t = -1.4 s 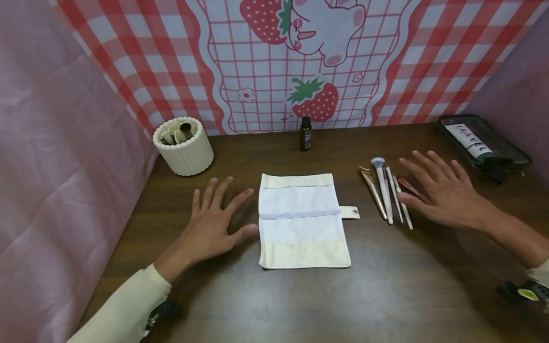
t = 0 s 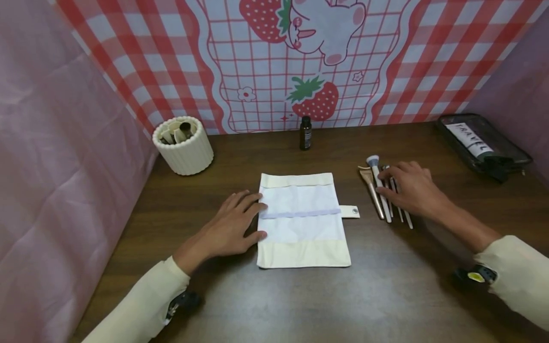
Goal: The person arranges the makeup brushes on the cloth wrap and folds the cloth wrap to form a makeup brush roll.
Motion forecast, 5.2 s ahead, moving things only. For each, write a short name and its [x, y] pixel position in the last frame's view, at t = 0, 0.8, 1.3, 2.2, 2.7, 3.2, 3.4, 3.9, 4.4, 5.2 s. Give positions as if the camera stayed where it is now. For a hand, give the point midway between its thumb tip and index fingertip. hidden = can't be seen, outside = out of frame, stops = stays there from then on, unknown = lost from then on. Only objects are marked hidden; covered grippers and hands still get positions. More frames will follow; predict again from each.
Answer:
large white brush with grey bristles: [381, 189] [376, 185] [382, 169] [354, 156] [335, 155] [316, 160] [309, 162] [288, 166] [277, 172] [274, 175]
right hand: [378, 184] [376, 178] [382, 167] [354, 150] [335, 148] [316, 149] [309, 149] [290, 152] [279, 159] [274, 165]

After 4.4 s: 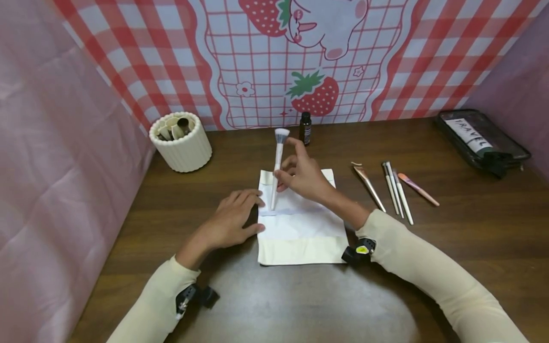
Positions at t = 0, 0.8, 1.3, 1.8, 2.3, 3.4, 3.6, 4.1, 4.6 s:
large white brush with grey bristles: [277, 169] [274, 173] [273, 178] [271, 190] [272, 192] [271, 199] [272, 202] [271, 214] [271, 217]
right hand: [279, 156] [274, 162] [273, 166] [273, 178] [273, 176] [273, 180] [272, 183] [272, 195] [275, 201]

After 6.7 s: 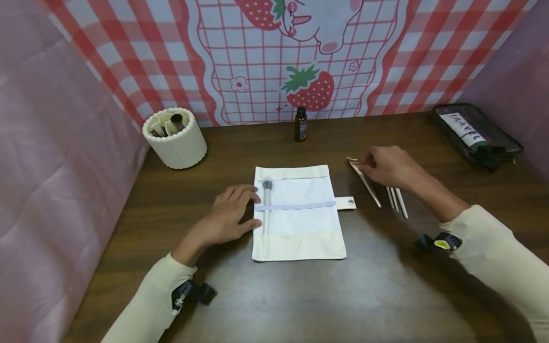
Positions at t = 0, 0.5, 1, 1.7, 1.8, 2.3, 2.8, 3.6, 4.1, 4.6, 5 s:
rose-gold brush with curved head: [365, 182] [366, 181] [364, 179] [356, 171] [354, 169] [345, 167] [332, 166] [319, 169] [309, 172] [301, 171] [297, 172]
right hand: [360, 167] [364, 177] [361, 174] [351, 161] [348, 160] [339, 157] [328, 155] [313, 156] [305, 157] [298, 156] [293, 156]

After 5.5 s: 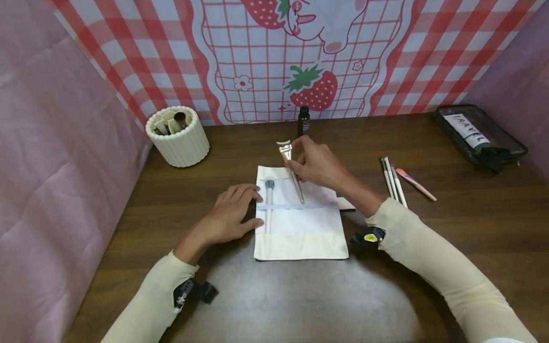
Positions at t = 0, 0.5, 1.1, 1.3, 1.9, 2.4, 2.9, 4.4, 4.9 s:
rose-gold brush with curved head: [293, 172] [286, 173] [279, 174] [279, 175] [278, 183] [280, 191] [282, 198] [284, 217] [284, 218]
right hand: [288, 156] [283, 156] [278, 156] [278, 157] [278, 165] [278, 173] [279, 174] [284, 190] [289, 185]

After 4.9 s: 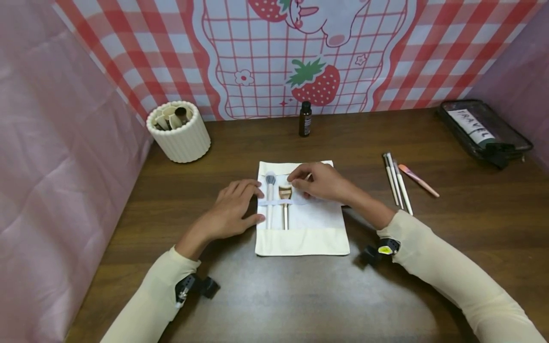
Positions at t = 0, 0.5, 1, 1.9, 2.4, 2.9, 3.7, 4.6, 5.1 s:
slim white brush with brown tip: [402, 188] [402, 188] [402, 188] [402, 188] [413, 190] [416, 177] [395, 168] [358, 161] [342, 161]
right hand: [291, 181] [320, 160] [356, 153] [400, 169] [402, 175] [402, 166] [384, 150] [349, 144] [334, 145]

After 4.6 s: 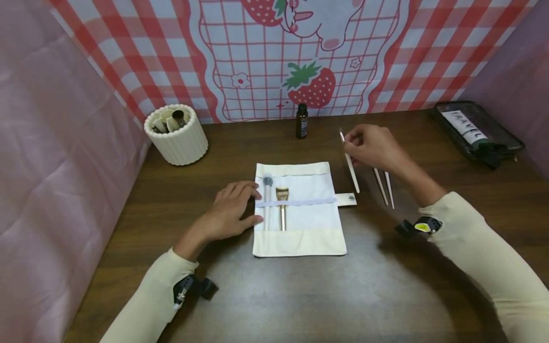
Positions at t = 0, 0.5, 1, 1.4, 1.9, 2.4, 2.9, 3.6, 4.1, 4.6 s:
slim white brush with brown tip: [349, 161] [335, 161] [324, 159] [318, 160] [309, 163] [302, 165] [298, 172] [295, 191] [295, 201] [298, 208]
right hand: [345, 145] [329, 146] [319, 140] [314, 140] [308, 145] [301, 150] [296, 157] [292, 175] [295, 188] [298, 195]

